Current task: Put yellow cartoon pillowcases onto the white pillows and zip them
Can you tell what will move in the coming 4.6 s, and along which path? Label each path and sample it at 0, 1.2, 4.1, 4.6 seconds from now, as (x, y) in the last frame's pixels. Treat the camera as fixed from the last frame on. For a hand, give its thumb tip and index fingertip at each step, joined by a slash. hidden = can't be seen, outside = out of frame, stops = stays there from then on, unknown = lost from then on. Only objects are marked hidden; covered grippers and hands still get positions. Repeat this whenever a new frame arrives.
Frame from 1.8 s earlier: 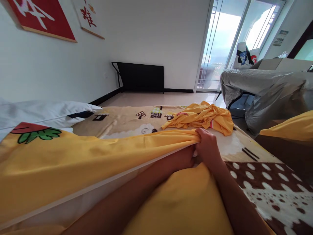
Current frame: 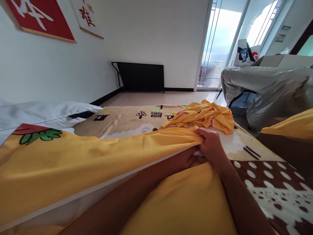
white pillow: (83, 202) (91, 200) hidden hidden
left hand: (202, 156)/(205, 147) (194, 148)/(196, 145) unknown

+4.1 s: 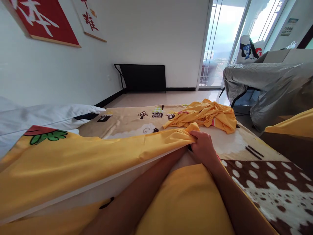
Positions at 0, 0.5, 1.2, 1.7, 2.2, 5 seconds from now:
yellow cartoon pillowcase: (105, 165) (105, 165) (106, 165) (110, 165) (108, 167) (128, 164)
white pillow: hidden hidden (108, 195) (104, 196) (98, 199) hidden
right hand: (194, 144)/(186, 140) (194, 143)/(186, 139) (198, 143)/(190, 141) (194, 145)/(188, 146) (191, 149)/(192, 148) (194, 130)/(195, 134)

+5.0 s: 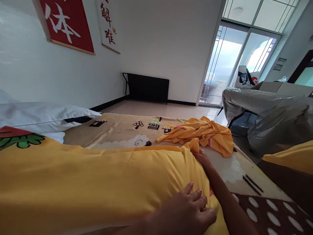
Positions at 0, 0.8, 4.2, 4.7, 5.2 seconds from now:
yellow cartoon pillowcase: (108, 186) (110, 186) (109, 180) (112, 169) (127, 190)
left hand: (206, 220)/(206, 214) (198, 228)/(202, 228) (267, 27)/(210, 35) (245, 25)/(207, 38) (251, 77)/(224, 80)
right hand: (190, 151)/(190, 154) (201, 140)/(200, 148) (201, 150)/(195, 161) (194, 149)/(191, 161) (206, 144)/(192, 143)

